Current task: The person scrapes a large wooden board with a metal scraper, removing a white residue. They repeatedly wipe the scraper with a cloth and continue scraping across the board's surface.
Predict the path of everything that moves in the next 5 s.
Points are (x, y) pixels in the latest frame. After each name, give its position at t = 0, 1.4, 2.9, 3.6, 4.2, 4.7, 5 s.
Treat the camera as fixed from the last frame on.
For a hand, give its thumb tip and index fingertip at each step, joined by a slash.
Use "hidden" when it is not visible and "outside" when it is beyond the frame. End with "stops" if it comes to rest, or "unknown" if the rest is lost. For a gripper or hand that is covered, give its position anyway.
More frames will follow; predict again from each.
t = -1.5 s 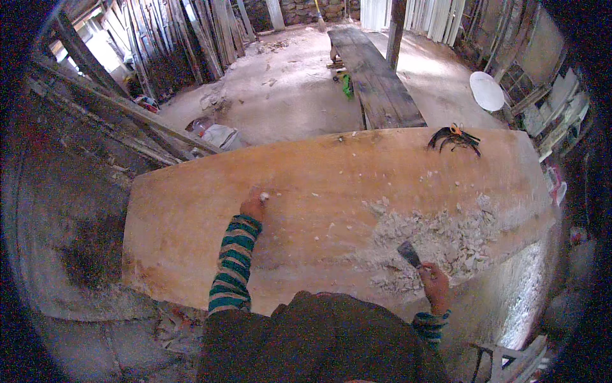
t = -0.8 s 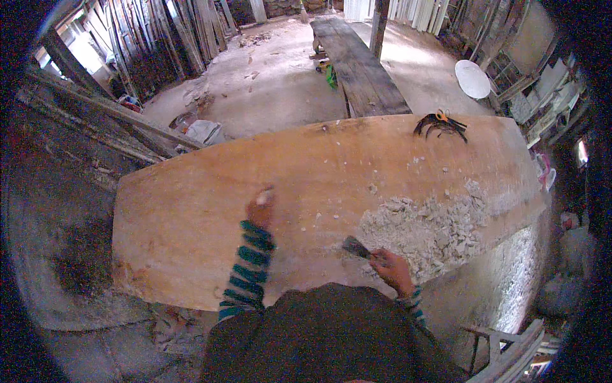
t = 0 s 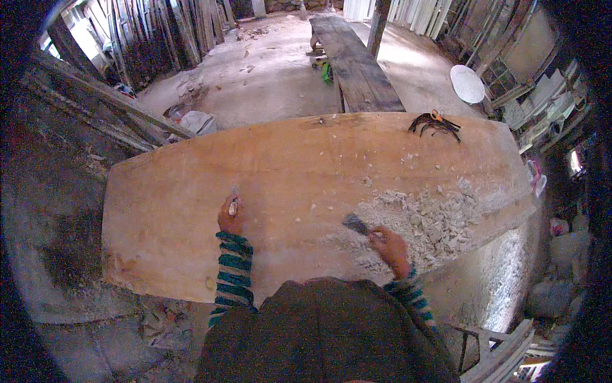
metal scraper: (361, 228) (319, 233) (286, 249) (278, 229) (274, 237) (262, 259) (245, 243)
small white dusty brush: (233, 203) (220, 276) (214, 270) stops
left hand: (239, 204)/(237, 198) (223, 279)/(220, 275) (213, 272)/(213, 267) stops
right hand: (369, 238)/(374, 233) (328, 239)/(333, 234) (292, 258)/(300, 255) (283, 236)/(292, 232) (279, 245)/(286, 241) (267, 264)/(276, 261) (249, 250)/(256, 245)

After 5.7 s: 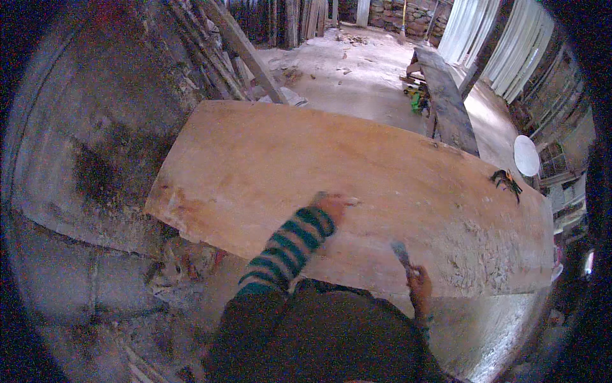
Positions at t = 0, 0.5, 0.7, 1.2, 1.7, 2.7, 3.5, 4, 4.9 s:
metal scraper: (404, 257) (427, 279) (419, 273) (446, 272) (455, 271) (467, 267) (480, 267) (482, 266) (490, 271)
small white dusty brush: (346, 201) (338, 186) (328, 176) (383, 189) (448, 245) (409, 156) (450, 156) (485, 214) (429, 155)
left hand: (349, 209)/(355, 205) (346, 195)/(345, 190) (337, 183)/(335, 181) (388, 200)/(384, 193) (446, 245)/(447, 240) (413, 168)/(412, 162) (451, 165)/(449, 159) (485, 212)/(487, 209) (432, 163)/(429, 158)
right hand: (410, 276)/(412, 274) (427, 293)/(428, 292) (422, 290)/(423, 288) (446, 288)/(447, 286) (456, 285)/(456, 284) (469, 283)/(471, 280) (481, 282)/(482, 280) (483, 281)/(484, 279) (490, 283)/(491, 282)

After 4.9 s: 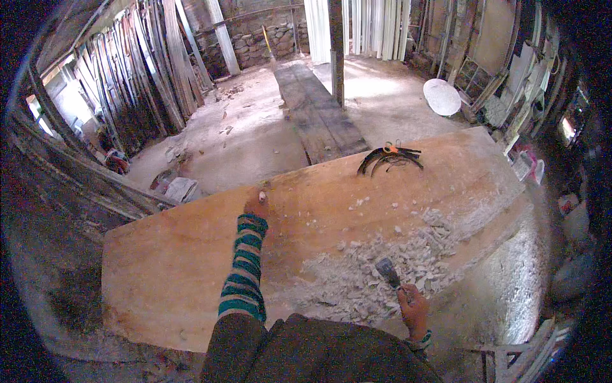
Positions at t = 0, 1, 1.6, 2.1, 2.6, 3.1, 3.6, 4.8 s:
metal scraper: (391, 277) (315, 214) (305, 216) (309, 229) (380, 279) (363, 279) (396, 278) (330, 313)
small white dusty brush: (263, 194) (259, 291) (256, 291) (255, 280) (336, 197) (293, 193) (288, 211) (285, 248)
left hand: (270, 200)/(266, 196) (262, 293)/(260, 288) (261, 291)/(259, 288) (256, 281)/(255, 275) (330, 201)/(330, 199) (298, 198)/(298, 192) (293, 215)/(292, 207) (289, 251)/(290, 247)
right hand: (397, 291)/(402, 286) (318, 223)/(323, 221) (306, 225)/(309, 220) (311, 231)/(318, 230) (384, 295)/(389, 290) (371, 297)/(377, 291) (398, 297)/(405, 291) (337, 329)/(342, 320)

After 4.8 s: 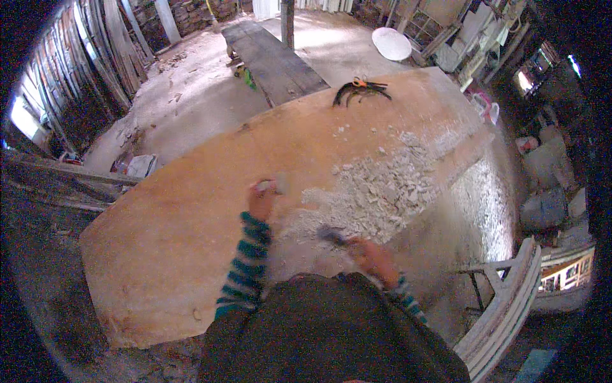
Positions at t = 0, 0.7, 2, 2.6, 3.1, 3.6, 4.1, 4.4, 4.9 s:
metal scraper: (337, 237) (389, 189) (442, 162) (390, 198) (409, 184) (410, 172) (428, 157) (436, 164) (424, 164)
small white dusty brush: (271, 186) (293, 258) (285, 273) (318, 239) (311, 211) (339, 193) (266, 206) (352, 170) (255, 178)
left hand: (275, 188)/(275, 184) (292, 257)/(288, 254) (290, 270)/(287, 267) (321, 241)/(316, 236) (316, 214)/(314, 210) (343, 197)/(337, 192) (272, 202)/(266, 200) (353, 171)/(347, 170) (267, 179)/(261, 178)
right hand: (350, 252)/(350, 242) (399, 187)/(397, 181) (446, 164)/(444, 160) (398, 199)/(400, 192) (420, 193)/(422, 187) (425, 182)/(425, 176) (441, 166)/(440, 159) (447, 173)/(445, 167) (438, 174)/(436, 169)

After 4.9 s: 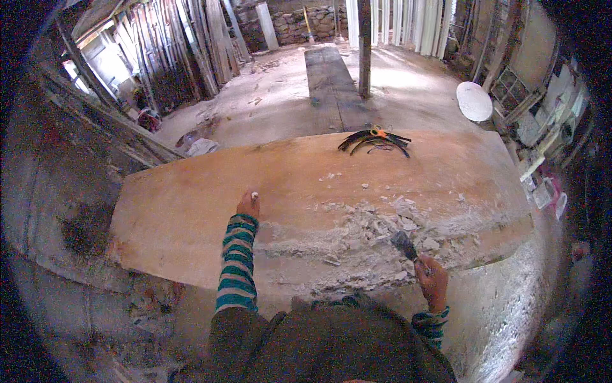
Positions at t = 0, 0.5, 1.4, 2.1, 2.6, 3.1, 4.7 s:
metal scraper: (407, 249) (424, 245) (318, 205) (333, 185) (333, 187) (337, 181) (360, 191)
small white dusty brush: (254, 195) (366, 209) (262, 226) (259, 225) (262, 227) (260, 228) (269, 199)
left hand: (263, 200)/(260, 198) (368, 214)/(368, 208) (267, 227)/(264, 221) (265, 226)/(265, 223) (266, 228)/(265, 224) (265, 227)/(263, 225) (271, 198)/(267, 198)
right hand: (418, 266)/(421, 259) (433, 262)/(436, 257) (321, 210)/(325, 206) (338, 196)/(345, 194) (335, 199)/(344, 198) (343, 190)/(349, 187) (366, 190)/(369, 185)

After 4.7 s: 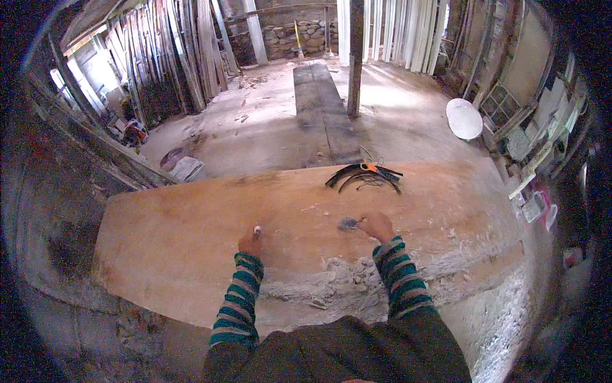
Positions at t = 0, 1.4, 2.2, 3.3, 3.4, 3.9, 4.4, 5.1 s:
metal scraper: (352, 225) (393, 256) (383, 265) (350, 275) (347, 279) (356, 292) (341, 301) (389, 313)
small white dusty brush: (257, 230) (306, 177) (314, 215) (247, 212) (224, 207) (329, 240) (288, 248) (251, 288)
left hand: (259, 229)/(255, 228) (312, 179)/(315, 174) (313, 221)/(312, 211) (258, 214)/(258, 209) (231, 207)/(231, 205) (328, 242)/(330, 240) (288, 252)/(286, 244) (258, 287)/(253, 275)
right hand: (358, 225)/(361, 219) (403, 270)/(405, 265) (392, 278)/(394, 272) (365, 293)/(369, 285) (359, 298)/(364, 290) (360, 313)/(367, 307) (344, 321)/(352, 313) (392, 331)/(399, 325)

